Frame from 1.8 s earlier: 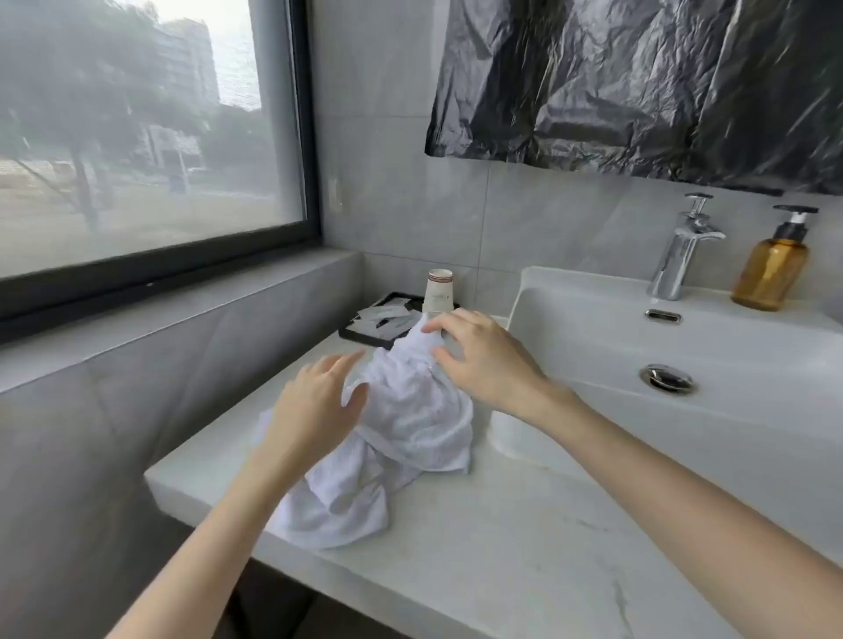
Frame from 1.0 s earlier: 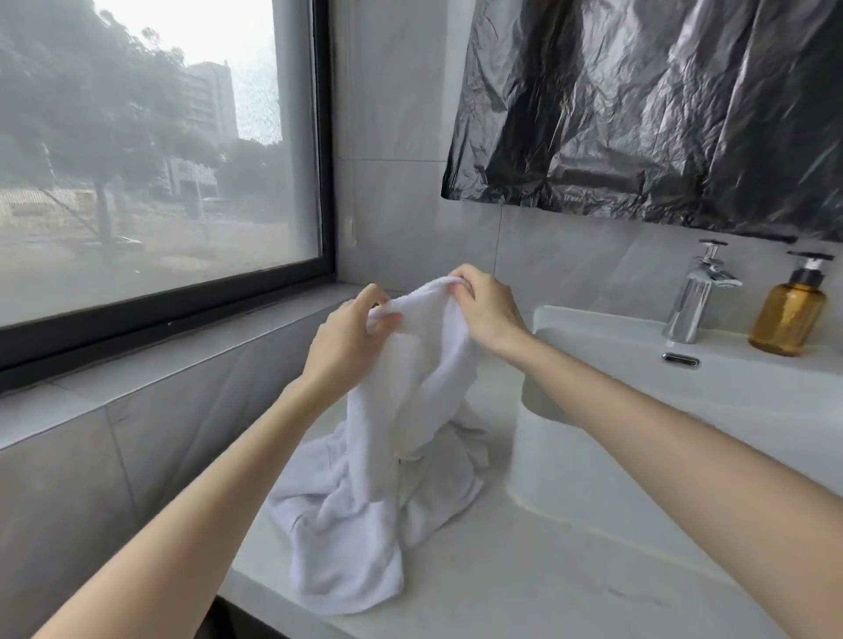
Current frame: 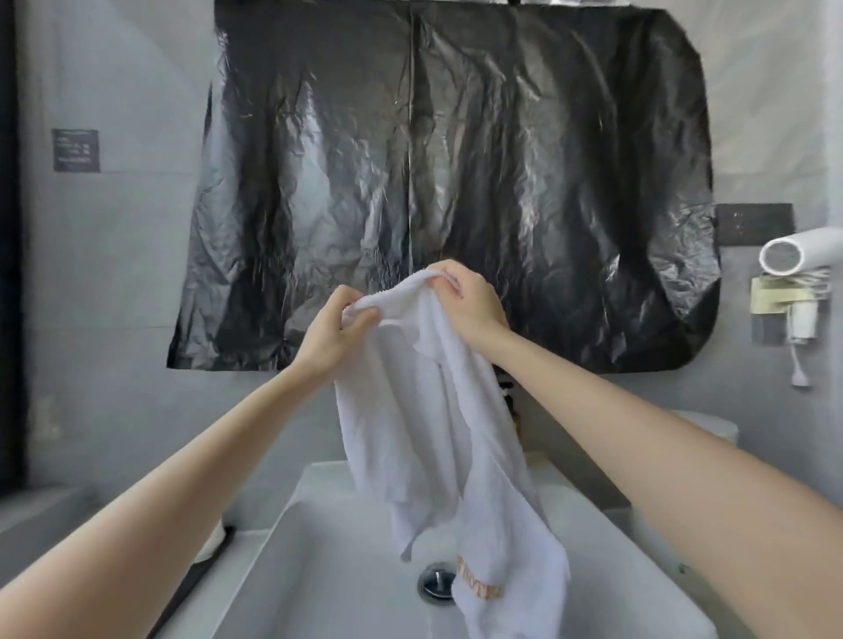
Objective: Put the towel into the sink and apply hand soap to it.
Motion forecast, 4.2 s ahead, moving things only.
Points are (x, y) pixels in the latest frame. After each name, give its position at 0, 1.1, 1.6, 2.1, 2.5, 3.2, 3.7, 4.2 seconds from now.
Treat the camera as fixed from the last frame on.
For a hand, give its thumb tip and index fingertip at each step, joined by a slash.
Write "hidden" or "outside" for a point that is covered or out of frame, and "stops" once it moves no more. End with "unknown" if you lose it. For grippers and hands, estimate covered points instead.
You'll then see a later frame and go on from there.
white towel: (445, 441) (428, 487) (456, 547) (455, 619) (447, 607) (440, 505) (431, 557) (434, 560)
amber soap pump bottle: (510, 411) (510, 411) (510, 411) (510, 411) (510, 411) (510, 411) (510, 411) (502, 435)
left hand: (375, 309)/(365, 313) (341, 387)/(338, 385) (388, 515)/(372, 511) (368, 573)/(368, 553) (366, 558)/(361, 556) (374, 448)/(369, 461) (395, 471)/(394, 483) (393, 475)/(395, 487)
right hand: (439, 276)/(422, 281) (550, 408)/(527, 398) (562, 463)/(539, 471) (511, 554)/(497, 552) (506, 539)/(505, 532) (534, 420)/(536, 419) (518, 464)/(514, 433) (485, 431)/(510, 382)

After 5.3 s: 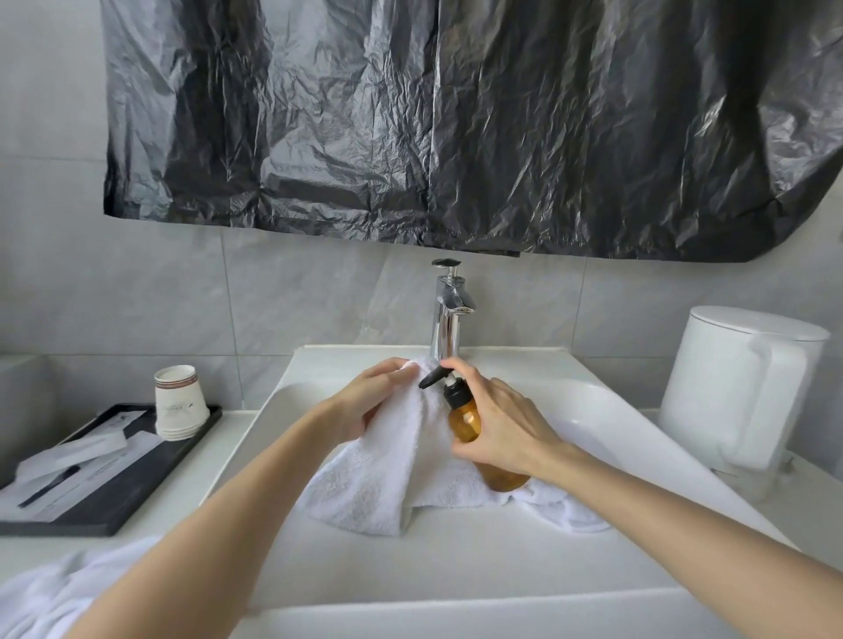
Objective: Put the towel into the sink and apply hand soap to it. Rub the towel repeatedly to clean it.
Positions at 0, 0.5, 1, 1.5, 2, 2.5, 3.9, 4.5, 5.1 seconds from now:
white towel: (411, 461) (415, 464) (416, 462) (436, 452) (438, 454) (441, 456) (441, 454) (440, 445) (456, 448)
amber soap pump bottle: (479, 435) (480, 439) (480, 441) (574, 420) (585, 428) (588, 423) (522, 325) stops
left hand: (419, 366)/(419, 378) (424, 368)/(427, 376) (424, 366)/(422, 375) (395, 351)/(396, 360) (401, 358)/(404, 368) (404, 359)/(405, 371) (415, 356)/(415, 366) (426, 351)/(431, 365) (422, 335)/(447, 358)
right hand: (456, 442)/(444, 359) (457, 429)/(452, 362) (456, 433)/(449, 363) (543, 403)/(552, 326) (552, 409)/(566, 346) (555, 403)/(569, 334) (519, 316)/(542, 276) (463, 332)/(470, 365) (477, 333)/(480, 371)

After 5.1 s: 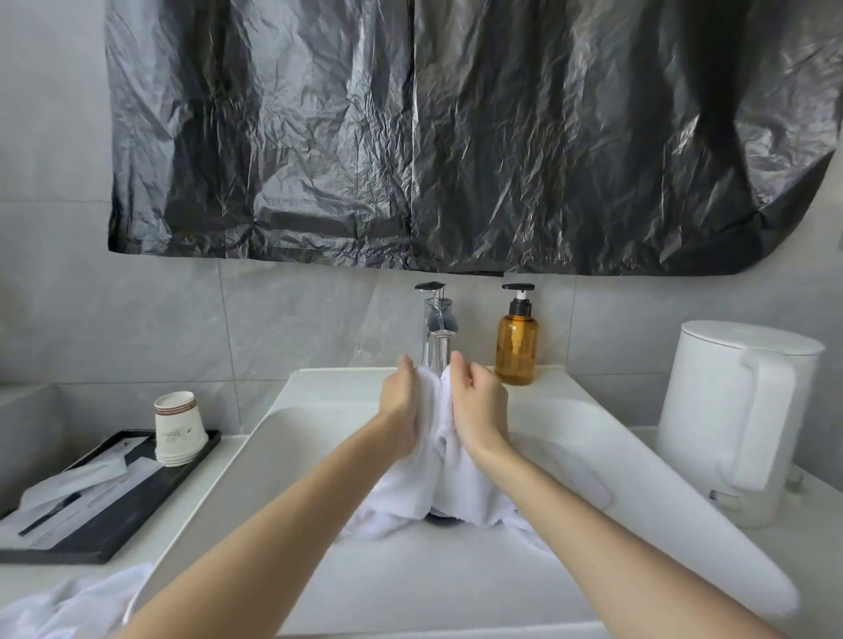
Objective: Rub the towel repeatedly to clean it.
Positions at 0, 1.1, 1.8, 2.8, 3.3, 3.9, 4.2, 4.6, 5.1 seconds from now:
white towel: (437, 472) (436, 490) (441, 487) (450, 488) (453, 487) (448, 487) stops
left hand: (407, 359)/(433, 380) (422, 360)/(448, 379) (435, 358)/(461, 386) (439, 369)/(467, 387) (440, 369)/(469, 388) (439, 367)/(465, 387) (444, 374)/(462, 392) (449, 378)/(465, 393) (441, 371)/(462, 390)
right hand: (459, 355)/(462, 394) (451, 356)/(448, 390) (467, 345)/(456, 377) (470, 344)/(461, 376) (479, 337)/(472, 372) (464, 342)/(462, 377) (458, 346)/(458, 379) (464, 341)/(467, 376) (455, 346)/(459, 383)

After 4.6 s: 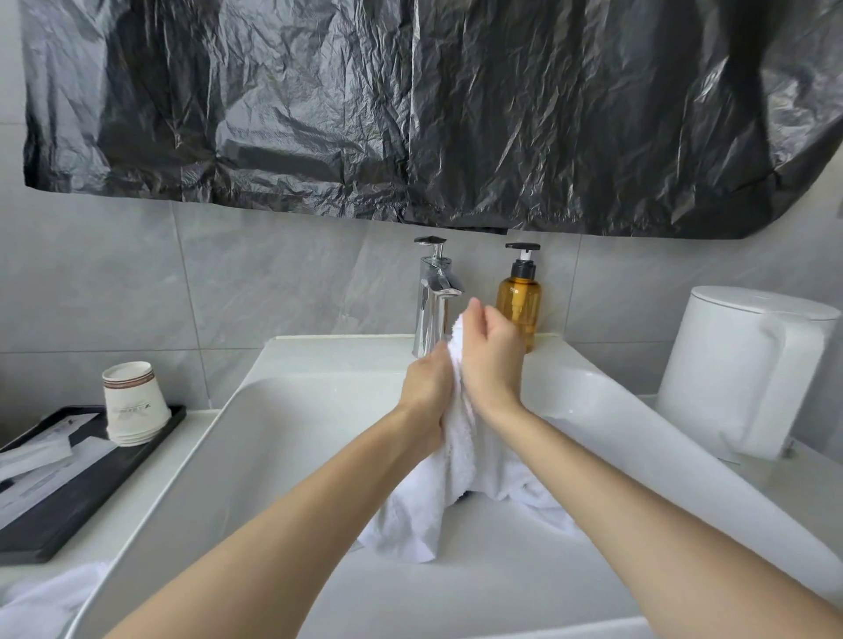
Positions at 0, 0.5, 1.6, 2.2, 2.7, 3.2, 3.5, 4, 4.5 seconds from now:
white towel: (458, 464) (454, 464) (445, 467) (460, 460) (454, 462) (446, 462) (453, 460) (441, 466) (443, 466)
left hand: (454, 344)/(473, 361) (444, 336)/(469, 358) (431, 327)/(459, 353) (442, 335)/(474, 350) (438, 335)/(464, 354) (429, 338)/(450, 353) (439, 332)/(462, 350) (432, 335)/(447, 351) (443, 331)/(459, 352)
right hand: (471, 302)/(478, 341) (463, 308)/(471, 348) (461, 315)/(467, 356) (484, 294)/(471, 329) (462, 299)/(463, 335) (450, 310)/(455, 344) (464, 301)/(468, 336) (440, 316)/(445, 351) (451, 321)/(455, 354)

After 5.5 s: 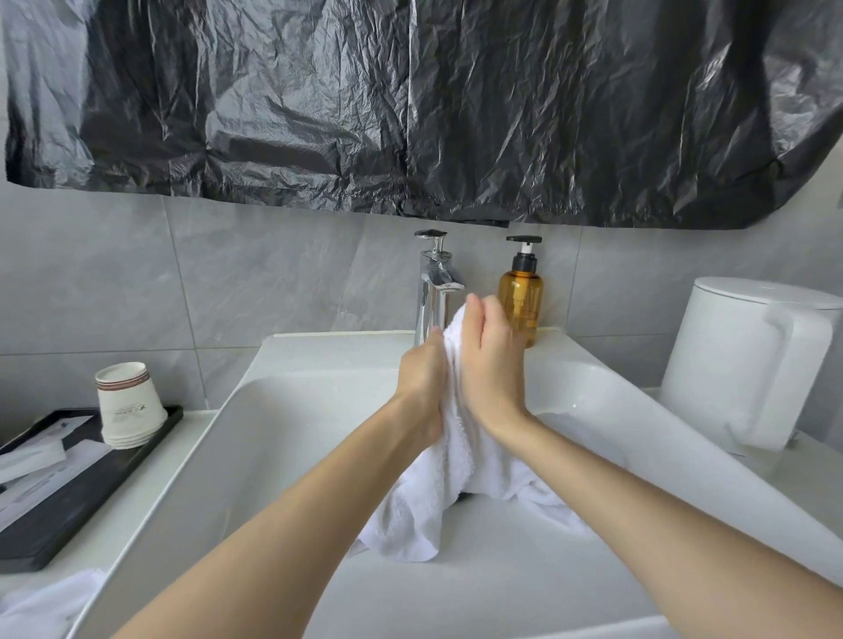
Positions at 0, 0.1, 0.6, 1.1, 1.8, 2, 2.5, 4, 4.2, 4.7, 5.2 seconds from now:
left hand: (443, 329)/(468, 346) (436, 338)/(447, 352) (443, 323)/(468, 342) (442, 314)/(458, 339) (434, 316)/(447, 335) (429, 315)/(440, 338) (428, 312)/(440, 337) (423, 321)/(444, 340) (428, 321)/(451, 343) (431, 318)/(457, 338) (433, 317)/(461, 336)
right hand: (469, 296)/(470, 329) (435, 327)/(441, 352) (473, 305)/(474, 337) (482, 295)/(478, 326) (459, 299)/(458, 329) (451, 314)/(455, 349) (465, 305)/(465, 340) (444, 310)/(447, 345) (449, 319)/(455, 355) (462, 307)/(466, 343) (476, 302)/(473, 333)

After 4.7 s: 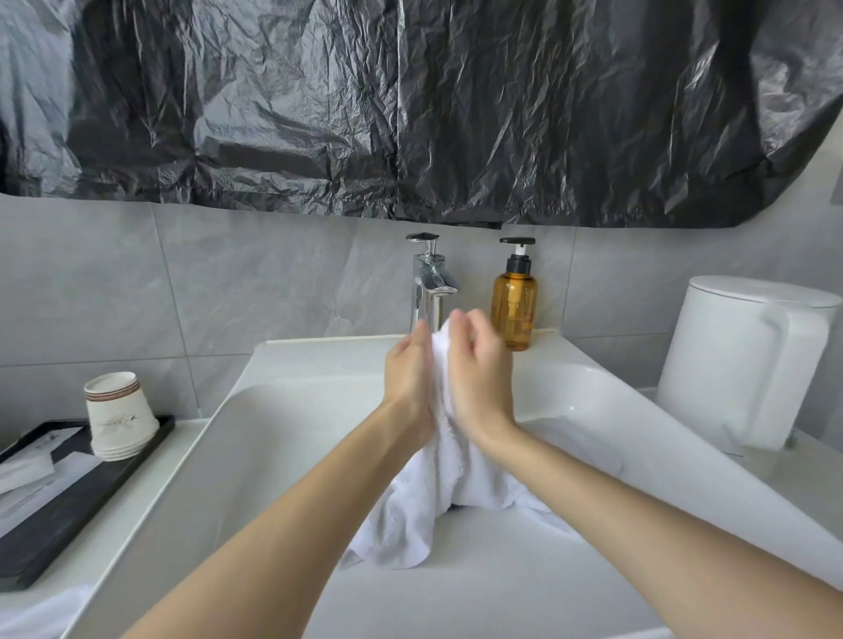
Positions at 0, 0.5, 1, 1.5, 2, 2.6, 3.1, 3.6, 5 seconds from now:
white towel: (444, 470) (446, 469) (449, 467) (448, 464) (452, 462) (452, 427) (518, 408) (482, 429) (462, 461)
left hand: (424, 322)/(451, 343) (426, 322)/(455, 340) (422, 324)/(451, 342) (422, 315)/(452, 332) (432, 322)/(460, 339) (386, 269)/(420, 298) (467, 355)/(481, 361) (372, 306)/(381, 315) (421, 302)/(436, 338)
right hand: (455, 311)/(459, 347) (469, 305)/(466, 338) (460, 305)/(458, 337) (457, 297)/(451, 326) (462, 297)/(461, 326) (438, 306)/(440, 353) (584, 238)/(579, 275) (504, 283)/(528, 317) (462, 293)/(468, 332)

